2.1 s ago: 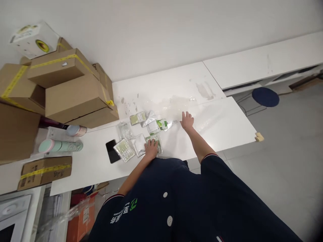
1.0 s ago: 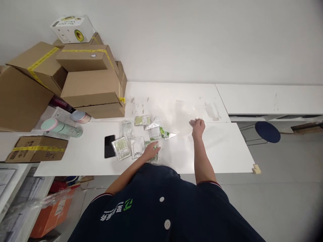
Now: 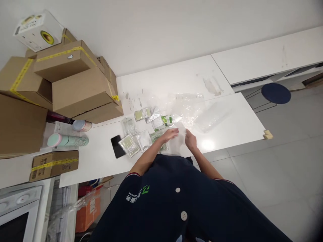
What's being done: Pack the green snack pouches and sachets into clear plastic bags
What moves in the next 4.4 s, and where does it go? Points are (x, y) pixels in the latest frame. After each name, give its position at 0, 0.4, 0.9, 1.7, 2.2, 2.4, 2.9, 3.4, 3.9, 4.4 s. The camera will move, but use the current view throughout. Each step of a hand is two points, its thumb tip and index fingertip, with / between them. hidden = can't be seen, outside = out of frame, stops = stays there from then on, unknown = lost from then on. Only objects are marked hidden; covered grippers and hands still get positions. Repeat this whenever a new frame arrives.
green avocado-print snack pouch: (163, 122) (166, 119) (164, 117) (198, 139) (191, 141) (191, 141) (188, 139) (186, 138) (188, 141) (189, 135)
clear bubble-wrap bag: (177, 139) (180, 132) (184, 131) (184, 135) (186, 133) stops
left hand: (177, 134)/(179, 129) (168, 123)/(167, 116) (167, 120)/(167, 114) (181, 148)/(180, 144) (180, 145)/(183, 143) (180, 146)/(185, 142) (181, 137)/(181, 139) (180, 144)/(185, 135) (181, 137)/(183, 138) (180, 137)/(187, 132)
right hand: (185, 135)/(185, 129) (193, 132)/(192, 125) (182, 150)/(179, 139) (201, 138)/(202, 138) (192, 142)/(195, 144) (196, 145)/(199, 148) (196, 143)/(196, 142) (193, 136)/(195, 135) (193, 146)/(192, 141) (191, 137)/(193, 141)

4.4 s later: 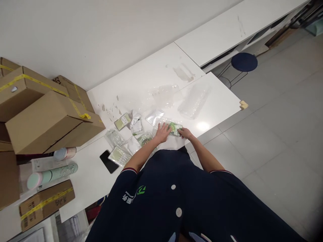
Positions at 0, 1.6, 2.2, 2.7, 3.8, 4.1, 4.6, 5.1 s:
green avocado-print snack pouch: (174, 129) (167, 139) (164, 137) stops
clear bubble-wrap bag: (173, 128) (167, 138) (164, 136) (166, 133) (165, 135) stops
silver foil sachet: (155, 118) (155, 118) (155, 118) (155, 118) (155, 120) (154, 118) (169, 115) (174, 123)
clear bubble-wrap bag: (194, 101) (194, 101) (194, 101) (194, 101) (180, 110) (176, 110) (181, 111) (181, 111)
right hand: (177, 130)/(180, 133) (169, 134)/(167, 127) (164, 128)/(163, 126) (176, 116)/(179, 110) (195, 109)/(200, 109) (180, 124)/(183, 117) (185, 128)/(182, 125) unknown

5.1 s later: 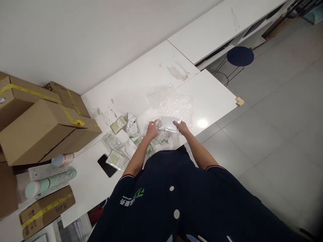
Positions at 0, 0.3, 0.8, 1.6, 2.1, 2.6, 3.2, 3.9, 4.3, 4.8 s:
silver foil sachet: (169, 124) (167, 124) (167, 122) (165, 119) (169, 118) (166, 118) (165, 135) (164, 134) (168, 134) (177, 125)
clear bubble-wrap bag: (175, 112) (175, 113) (174, 111) (171, 108) (173, 115) (174, 113) (168, 127) (165, 132) (168, 132) (177, 124)
left hand: (156, 130)/(157, 120) (158, 129)/(162, 123) (160, 123)/(162, 122) (163, 117)/(160, 117) (164, 120)/(163, 121) (162, 115)/(156, 112) (170, 120)/(167, 122) (168, 126)/(166, 120) (174, 125)/(169, 125) (170, 132)/(172, 127)

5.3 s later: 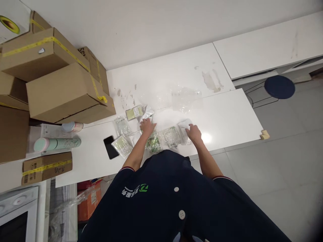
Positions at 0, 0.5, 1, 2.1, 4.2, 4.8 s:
green avocado-print snack pouch: (147, 117) (141, 112) (141, 123) (153, 142) (183, 124) (158, 119)
clear bubble-wrap bag: (185, 99) (183, 98) (165, 106) (157, 133) (163, 114) (157, 109)
olive green sachet with white label: (134, 113) (131, 110) (127, 108) stops
left hand: (157, 123)/(152, 120) (144, 122)/(143, 116) (136, 124)/(138, 124) (146, 141)/(146, 142) (152, 120)/(152, 120) (150, 120)/(152, 121)
right hand: (187, 128)/(188, 124) (184, 107)/(183, 107) (181, 111)/(183, 116) (160, 139)/(166, 140) (185, 126)/(183, 126) (161, 116)/(162, 116)

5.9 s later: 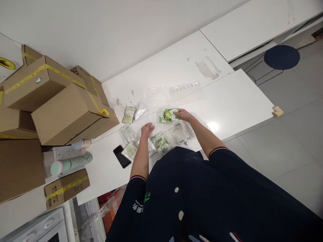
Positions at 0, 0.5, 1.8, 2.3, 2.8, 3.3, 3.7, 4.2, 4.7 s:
green avocado-print snack pouch: (169, 116) (165, 121) (162, 117) (164, 118) (165, 120) (163, 114) (162, 114) (160, 104) (160, 110)
left hand: (150, 123)/(150, 122) (152, 124)/(151, 124) (150, 122)/(146, 119) (160, 125)/(162, 115) (157, 121)/(158, 118) (156, 119)/(157, 111) (161, 120)/(162, 112) (156, 112)/(156, 110) (160, 108)/(159, 110)
right hand: (171, 113)/(172, 113) (168, 120)/(170, 115) (167, 115)/(164, 115) (169, 119)/(165, 113) (172, 120)/(169, 119) (167, 111)/(169, 111) (166, 114)/(168, 110) (167, 104)/(168, 107) (166, 113)/(167, 114)

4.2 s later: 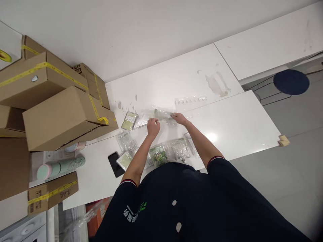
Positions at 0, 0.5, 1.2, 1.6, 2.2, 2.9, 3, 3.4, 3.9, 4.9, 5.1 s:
green avocado-print snack pouch: (165, 116) (164, 122) (169, 142) (168, 158) (164, 161) (154, 138) (152, 135) stops
clear bubble-wrap bag: (163, 116) (161, 119) (168, 140) (168, 157) (164, 160) (154, 138) (152, 135) stops
clear bubble-wrap bag: hidden hidden (164, 120) (164, 120) (164, 120) (164, 114) (169, 108) (185, 116) hidden (180, 111) (180, 111)
silver sachet with pale green front: (141, 121) (141, 121) (141, 121) (141, 121) (141, 121) (141, 121) (141, 121) (141, 121) (142, 118) (166, 123) (172, 124)
left hand: (159, 123)/(159, 120) (163, 119)/(162, 120) (169, 146)/(170, 138) (169, 155)/(170, 151) (164, 155)/(161, 155) unknown
right hand: (172, 116)/(172, 119) (169, 125)/(170, 127) (169, 141)/(166, 127) (170, 152)/(166, 145) (167, 151)/(167, 151) (177, 114)/(176, 115) (184, 113)/(183, 114) (204, 113)/(202, 111) unknown

